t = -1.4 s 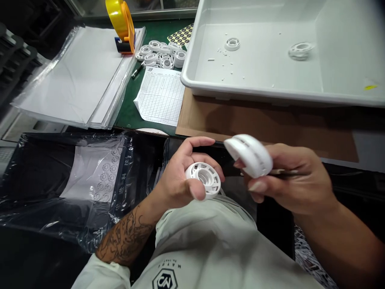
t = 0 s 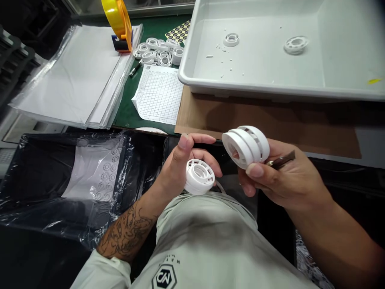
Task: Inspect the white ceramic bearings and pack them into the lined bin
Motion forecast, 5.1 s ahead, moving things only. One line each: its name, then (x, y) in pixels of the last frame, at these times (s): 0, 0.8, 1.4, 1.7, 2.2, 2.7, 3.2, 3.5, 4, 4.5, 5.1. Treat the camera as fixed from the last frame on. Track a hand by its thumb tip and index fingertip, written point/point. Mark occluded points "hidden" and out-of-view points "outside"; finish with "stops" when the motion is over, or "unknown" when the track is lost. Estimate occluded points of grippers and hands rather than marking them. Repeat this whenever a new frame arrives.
stack of white ceramic bearings: hidden (234, 149) (247, 117) stops
stack of white ceramic bearings: (199, 177) (200, 177) (201, 178) (196, 177) (202, 184) (199, 188) (199, 187) (199, 186) (196, 179) (204, 197) (204, 199)
slim trimming knife: (281, 161) (268, 166) (270, 132) (271, 123) (236, 184) (227, 185) (221, 186) (221, 185) (231, 191) (230, 195) (230, 195)
right hand: (239, 172)/(243, 167) (228, 166)/(236, 165) (242, 130)/(244, 119) (252, 127)/(252, 114) (226, 185)/(209, 173) (224, 185)/(201, 172) (222, 184)/(203, 175) (220, 183)/(200, 170) (218, 190)/(198, 163) (216, 198)/(208, 200) (218, 200)/(205, 192)

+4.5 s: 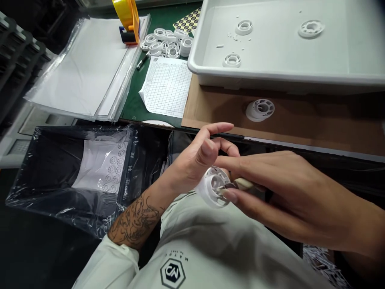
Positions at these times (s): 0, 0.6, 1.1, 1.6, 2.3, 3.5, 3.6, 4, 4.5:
stack of white ceramic bearings: (214, 186) (214, 187) (220, 182) (209, 174) (211, 169) (217, 170) (218, 171) (220, 168) (214, 171)
slim trimming knife: (242, 185) (241, 185) (253, 185) (244, 180) (262, 185) (302, 175) (297, 176) (249, 192) (317, 171)
left hand: (210, 136)/(232, 129) (214, 137)/(236, 128) (216, 151)/(219, 115) (247, 147)/(193, 114) (200, 164)/(194, 111) (182, 111)/(219, 118) (182, 112)/(221, 118) (198, 119)/(227, 126) (181, 105)/(227, 121)
right hand: (226, 188)/(218, 189) (228, 190)/(215, 182) (234, 186)/(213, 164) (226, 178)/(210, 156) (222, 191)/(211, 167) (242, 174)/(245, 169) (240, 176)/(240, 169) (221, 185)/(223, 189) (249, 177)/(256, 171)

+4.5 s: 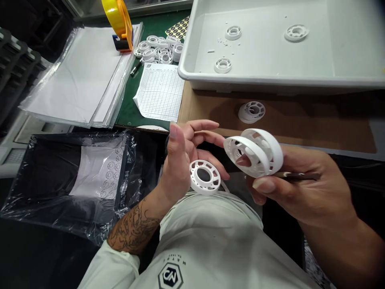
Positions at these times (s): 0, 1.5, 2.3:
stack of white ceramic bearings: (205, 177) (279, 149) (298, 121)
slim trimming knife: (297, 176) (308, 157) (353, 141)
left hand: (169, 114)/(216, 127) (295, 118)/(265, 143) (339, 132)/(285, 141)
right hand: (236, 182)/(243, 177) (274, 155)/(263, 149) (333, 136)/(295, 129)

